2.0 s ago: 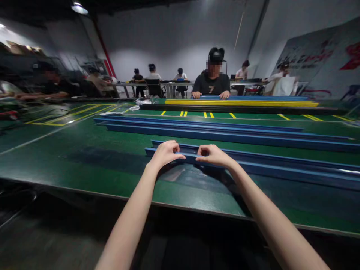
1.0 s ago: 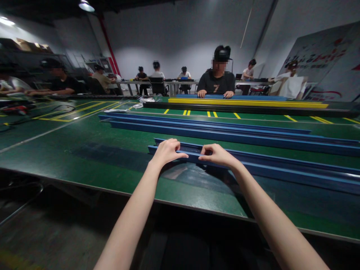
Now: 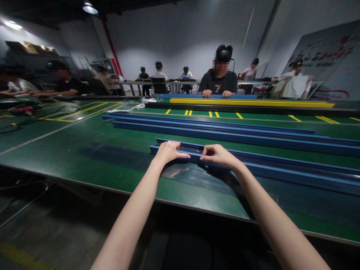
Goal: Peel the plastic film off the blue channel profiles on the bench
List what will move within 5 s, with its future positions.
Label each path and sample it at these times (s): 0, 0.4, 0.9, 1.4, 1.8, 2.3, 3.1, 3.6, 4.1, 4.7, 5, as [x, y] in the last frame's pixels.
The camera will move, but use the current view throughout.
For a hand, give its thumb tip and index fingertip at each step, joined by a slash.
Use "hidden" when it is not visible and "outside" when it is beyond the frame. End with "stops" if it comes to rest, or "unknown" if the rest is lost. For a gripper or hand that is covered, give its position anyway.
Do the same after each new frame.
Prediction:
long blue channel profile: [268, 167] [268, 167] [267, 167] [266, 167] [265, 167] [261, 168] [252, 165] [249, 166] [246, 165] stops
left hand: [189, 156]/[176, 152] [189, 156]/[176, 152] [186, 151]/[174, 151] [174, 140]/[171, 147] [172, 142]/[169, 148] [170, 144]/[169, 149] [170, 144]/[170, 148] [165, 142]/[165, 147] [161, 141]/[161, 147] stops
right hand: [201, 159]/[205, 159] [200, 159]/[205, 159] [201, 159]/[204, 159] [201, 159]/[205, 159] [201, 158]/[205, 159] [198, 159]/[198, 159] [188, 156]/[194, 161] unknown

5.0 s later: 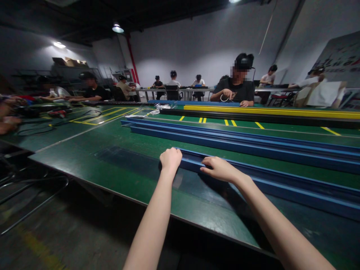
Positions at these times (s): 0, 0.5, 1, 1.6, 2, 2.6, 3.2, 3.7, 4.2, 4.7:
long blue channel profile: [276, 185] [277, 186] [279, 186] [301, 194] [321, 195] [320, 195] [294, 183] [278, 178] [266, 174] [257, 168]
left hand: [176, 150]/[175, 155] [175, 150]/[175, 155] [178, 150]/[176, 155] [208, 159]/[205, 163] [250, 164]/[245, 164] [253, 164]/[245, 165] [224, 155]/[219, 158] [243, 160]/[236, 160] [216, 153]/[214, 154] [212, 149]/[211, 151]
right hand: [201, 169]/[202, 170] [201, 169]/[202, 170] [201, 169]/[202, 169] [228, 176]/[228, 176] [271, 171]/[270, 172] [274, 170]/[272, 171] [299, 171]/[300, 178] [267, 163]/[269, 170] [284, 167]/[286, 172] [287, 162]/[288, 168]

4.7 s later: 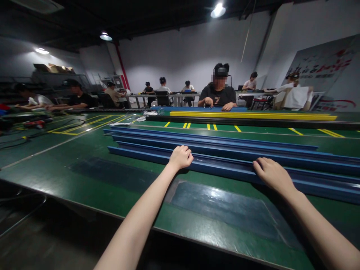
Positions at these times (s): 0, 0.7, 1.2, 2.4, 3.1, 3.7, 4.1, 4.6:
long blue channel profile: [231, 170] [233, 163] [230, 161] [229, 151] [234, 153] [229, 155] stops
left hand: [190, 155]/[190, 156] [191, 149]/[192, 149] [192, 147]/[191, 147] [190, 140]/[189, 141] [192, 141]/[191, 143] [203, 134]/[202, 135] [209, 141]/[209, 132] [210, 137]/[207, 130]
right hand: [253, 163]/[256, 168] [246, 159]/[244, 151] [244, 156]/[245, 154] [236, 146]/[237, 145] [240, 149]/[240, 147] [239, 141]/[238, 141] [227, 140]/[229, 134] [223, 136]/[229, 133]

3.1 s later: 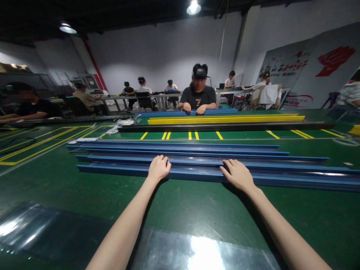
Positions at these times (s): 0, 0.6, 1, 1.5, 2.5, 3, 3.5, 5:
long blue channel profile: [164, 150] [164, 150] [162, 152] [162, 151] [150, 151] [144, 178] [148, 188] [151, 186]
left hand: [168, 162]/[168, 162] [181, 151]/[180, 151] [190, 155]/[189, 144] [189, 152]/[187, 141] [189, 162]/[185, 142] [189, 203]/[184, 174] [186, 215]/[182, 186] [200, 194]/[197, 192]
right hand: [221, 168]/[222, 163] [220, 157]/[220, 156] [209, 153]/[211, 145] [204, 150]/[210, 144] [213, 158]/[223, 147] [218, 202]/[228, 183] [214, 219]/[225, 198] [242, 204]/[241, 196]

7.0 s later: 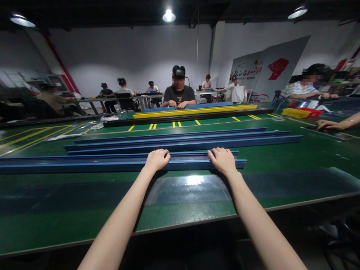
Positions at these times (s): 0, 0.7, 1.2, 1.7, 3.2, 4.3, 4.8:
left hand: [168, 154]/[169, 155] [194, 151]/[191, 151] [195, 155]/[192, 155] [195, 155]/[192, 154] [195, 155]/[192, 154] [213, 170]/[209, 174] [212, 169]/[208, 172]

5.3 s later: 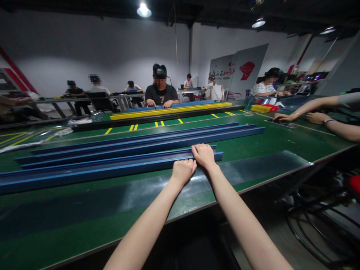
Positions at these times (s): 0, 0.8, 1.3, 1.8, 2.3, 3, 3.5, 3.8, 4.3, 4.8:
long blue channel profile: [99, 171] [97, 171] [95, 172] [93, 172] stops
clear plastic film strip: [165, 189] [167, 166] [167, 160] [169, 159] [167, 157] [165, 157] [165, 157] stops
left hand: [195, 162]/[190, 167] [182, 151]/[180, 158] [187, 157]/[188, 155] [190, 160]/[193, 153] [189, 158]/[191, 152] [185, 154]/[184, 153] stops
right hand: [193, 147]/[193, 151] [186, 150]/[188, 154] [197, 144]/[199, 150] [204, 140]/[204, 146] [197, 145]/[197, 149] [206, 143]/[207, 146] [191, 148]/[193, 153] [200, 144]/[201, 148] [196, 147]/[196, 151] [202, 144]/[203, 149]

